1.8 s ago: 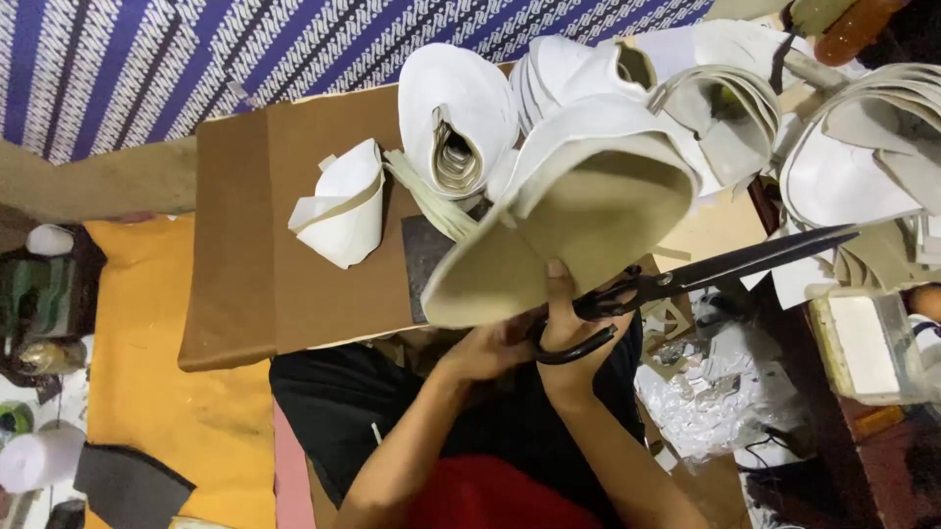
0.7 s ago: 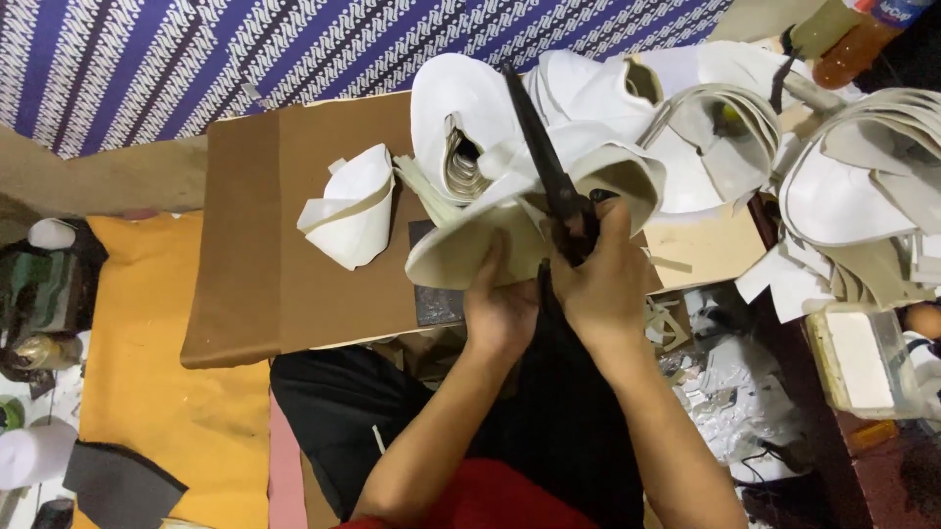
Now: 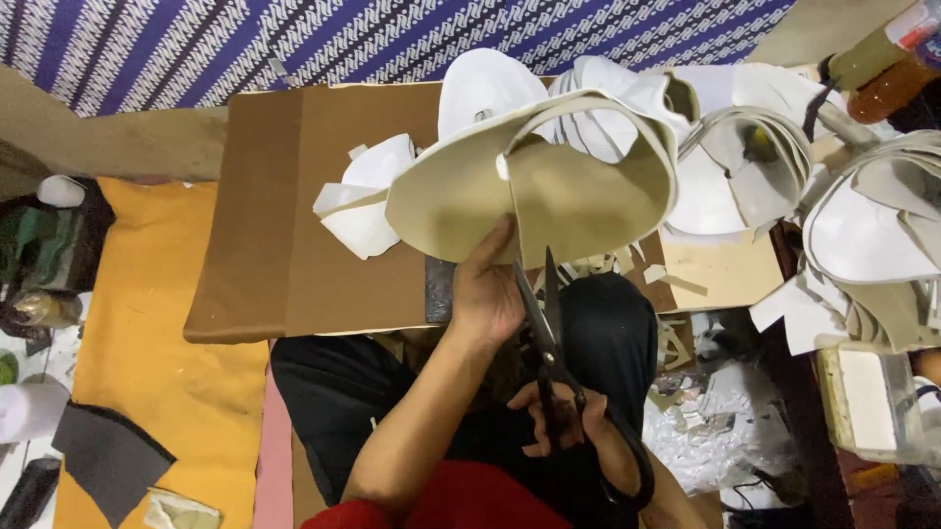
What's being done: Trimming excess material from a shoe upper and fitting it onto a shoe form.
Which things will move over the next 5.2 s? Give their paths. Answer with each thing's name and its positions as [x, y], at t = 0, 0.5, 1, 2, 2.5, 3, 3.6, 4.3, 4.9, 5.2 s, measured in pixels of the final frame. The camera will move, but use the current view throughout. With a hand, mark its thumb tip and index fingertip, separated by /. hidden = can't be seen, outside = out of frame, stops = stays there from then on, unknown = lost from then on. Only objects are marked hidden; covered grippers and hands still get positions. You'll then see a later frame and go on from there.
white shoe upper with beige lining: [529, 184] [552, 220] [586, 256] [582, 256] [590, 259] [593, 260] [589, 264] [536, 225] [532, 234] [509, 231]
large black scissors: [553, 360] [569, 351] [585, 365] [609, 345] [608, 344] [624, 335] [625, 321] [573, 311] [594, 308] [616, 302]
left hand: [506, 222]/[522, 212] [523, 254]/[545, 238] [534, 273]/[553, 252] [532, 268]/[538, 241] [533, 270]/[538, 235] [533, 269]/[553, 252] [528, 263]/[547, 247] [528, 258]/[505, 222] [492, 271]/[487, 237] [482, 262]/[470, 241]
right hand: [602, 393]/[513, 406] [628, 401]/[551, 413] [645, 398]/[577, 423] [621, 412]/[608, 435] [702, 356]/[612, 439] [711, 337]/[648, 435] [708, 326]/[649, 418] [658, 340]/[570, 393] [565, 358]/[628, 349] [584, 362]/[645, 344]

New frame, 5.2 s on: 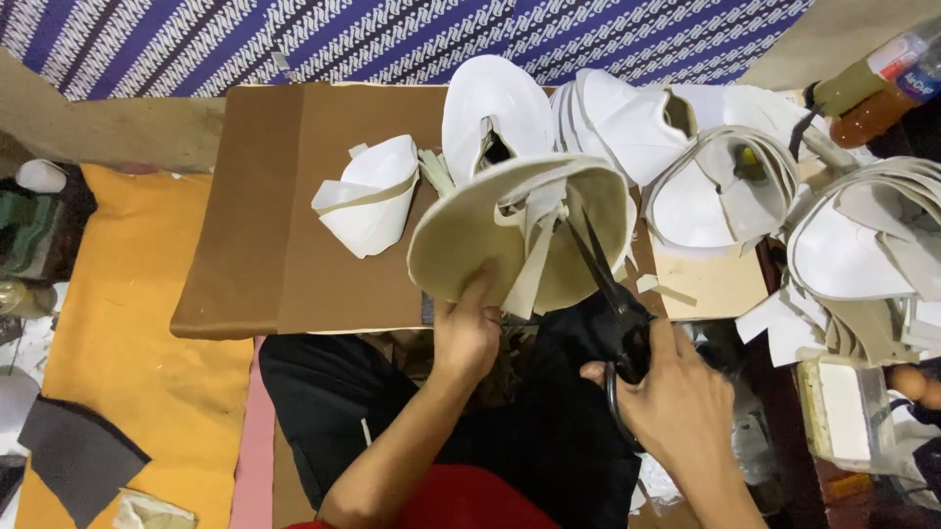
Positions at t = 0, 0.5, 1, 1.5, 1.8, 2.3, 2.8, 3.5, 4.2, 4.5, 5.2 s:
white shoe upper with beige lining: [518, 235] [537, 263] [544, 276] [556, 292] [533, 267] [453, 173] [519, 178] [596, 278] [607, 254] [581, 292] [492, 274]
large black scissors: [619, 309] [618, 364] [625, 369] [632, 368] [609, 415] [608, 241] [643, 257] stops
left hand: [491, 264]/[477, 244] [491, 280]/[499, 275] [496, 281]/[503, 278] [505, 290]/[508, 281] [484, 280]/[496, 273] [420, 219]/[436, 214] [502, 283]/[494, 238] [533, 287]/[507, 282] [554, 307]/[570, 286] [464, 283]/[463, 236] [469, 297]/[493, 254]
right hand: [586, 367]/[644, 351] [720, 390]/[607, 446] [726, 402]/[618, 455] [734, 408]/[641, 448] [703, 465]/[646, 490] [613, 271]/[628, 251] [525, 295]/[560, 208] [655, 276]/[594, 232] [603, 282]/[583, 257] [588, 283]/[587, 264] [559, 255]/[562, 238]

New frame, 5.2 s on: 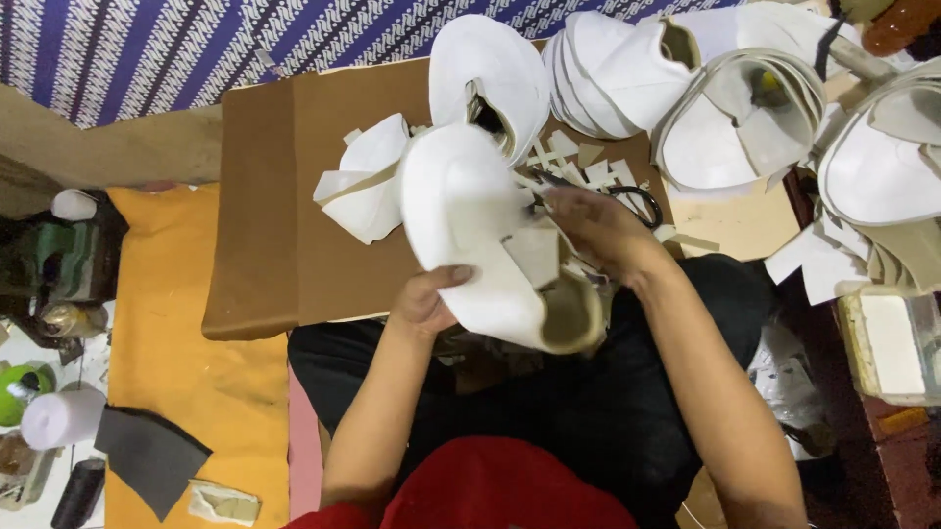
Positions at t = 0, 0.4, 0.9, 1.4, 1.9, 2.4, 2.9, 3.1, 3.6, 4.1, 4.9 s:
white shoe upper with beige lining: [488, 242] [444, 219] [422, 183] [478, 197] [487, 200] [485, 205] [568, 256] [570, 267] [496, 222] [484, 209] [506, 227]
large black scissors: [606, 198] [596, 202] [607, 256] [572, 275] [578, 273] [587, 266] [638, 191] [620, 190] [583, 250] [558, 258] [567, 253]
left hand: [467, 268]/[488, 222] [452, 262]/[456, 208] [433, 230]/[431, 186] [476, 243]/[482, 205] [481, 244]/[489, 208] [475, 238]/[459, 204] [501, 245]/[501, 219] [523, 242]/[518, 225] [462, 189]/[476, 183] [470, 202]/[471, 193] [499, 211]/[494, 204]
right hand: [555, 214]/[559, 197] [625, 227]/[634, 212] [580, 291]/[600, 276] [563, 321]/[580, 285] [574, 317]/[595, 312] [584, 300]/[582, 292] [573, 227]/[596, 204] [558, 236]/[582, 216] [565, 288]/[579, 271] [553, 306]/[567, 260] [560, 286]/[559, 260]

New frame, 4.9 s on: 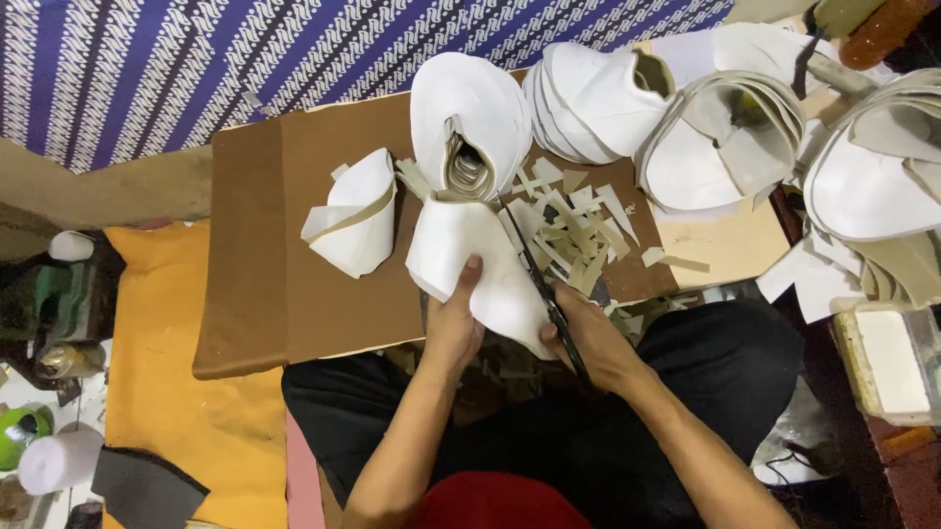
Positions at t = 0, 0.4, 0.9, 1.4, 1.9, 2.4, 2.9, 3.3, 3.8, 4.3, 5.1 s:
white shoe upper with beige lining: [478, 272] [467, 272] [488, 300] [511, 352] [542, 349] [667, 221] [597, 101] [588, 103] [605, 105] stops
large black scissors: [544, 291] [573, 272] [563, 236] [554, 242] stops
white shoe upper with beige lining: [353, 216] [353, 216] [353, 216] [353, 216] [353, 216] [353, 216] [353, 216] [353, 216] [356, 214] [393, 315] [355, 254]
left hand: [473, 252]/[472, 242] [449, 259]/[452, 239] [483, 290]/[481, 274] [509, 314]/[458, 219] [502, 343]/[522, 328] [638, 222]/[636, 202] [572, 74]/[555, 78] [565, 86]/[541, 64] [381, 239]/[361, 224] [350, 325]/[385, 278] [352, 281]/[334, 295]
right hand: [539, 325]/[540, 294] [559, 292]/[567, 304] [558, 257]/[576, 258] [533, 371]/[542, 373] [585, 358]/[572, 365] [734, 200]/[719, 218] [642, 80]/[639, 87] [634, 95]/[652, 61] [541, 173]/[557, 138] [438, 382]/[464, 344] [469, 247]/[474, 227]

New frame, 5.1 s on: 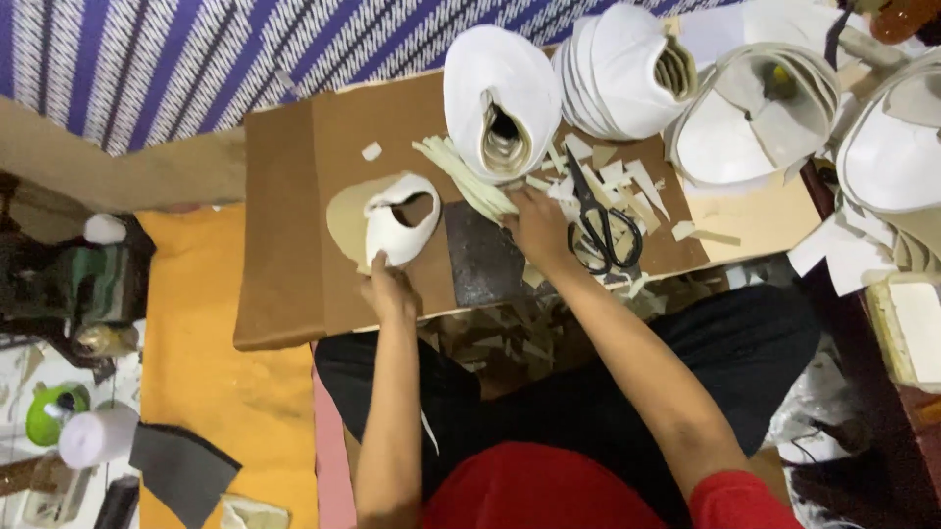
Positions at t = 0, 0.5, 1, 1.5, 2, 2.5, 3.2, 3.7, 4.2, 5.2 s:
white shoe upper with beige lining: [387, 223] [383, 222] [383, 222] [383, 222] [383, 222] [387, 219] [432, 363] [541, 323] [516, 326] [527, 346]
bundle of cream strips: [468, 179] [466, 211] [475, 226] [475, 205] [426, 153] [451, 188] stops
single cream strip: hidden hidden hidden [574, 232] [683, 300] [631, 339] [544, 307] [599, 333] [611, 380] [627, 396]
left hand: [385, 249]/[366, 265] [493, 226]/[496, 234] [503, 252]/[509, 253] [504, 238]/[494, 250] [446, 179]/[441, 175] [394, 239]/[403, 215] [425, 313]/[432, 290] [543, 335]/[532, 313] [553, 364]/[547, 335] [573, 417]/[579, 377]
right hand: [500, 214]/[505, 195] [500, 267]/[503, 245] [507, 276]/[514, 268] [622, 283]/[620, 255] [725, 372]/[704, 338] [643, 327]/[619, 331] [485, 301]/[490, 252] [579, 323]/[578, 310] [591, 401]/[582, 372] [591, 402]/[596, 389]

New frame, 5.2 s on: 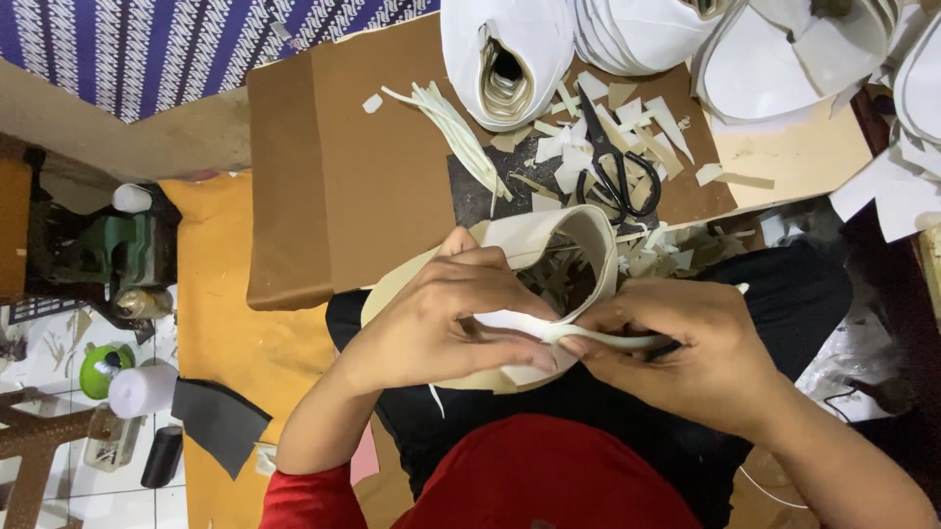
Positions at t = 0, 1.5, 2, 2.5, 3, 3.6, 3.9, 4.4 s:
white shoe upper with beige lining: [518, 294] [511, 335] [512, 334] [523, 335] [531, 326] [537, 346] [545, 355] [544, 362]
single cream strip: [610, 339] [609, 349] [606, 345] [585, 338] [595, 344] [591, 350] [591, 347] [573, 359]
left hand: [550, 361]/[559, 320] [561, 354]/[564, 340] [566, 357]/[560, 359] [554, 340]/[547, 338] [556, 338]/[558, 334] [563, 363]/[562, 355] [551, 350]/[547, 348] [558, 358]/[544, 353]
right hand: [572, 346]/[578, 333] [576, 382]/[579, 350] [582, 383]/[598, 350] [575, 368]/[584, 349] [572, 374]/[583, 344] [572, 385]/[602, 367] [570, 375]/[589, 364] [576, 397]/[592, 380]

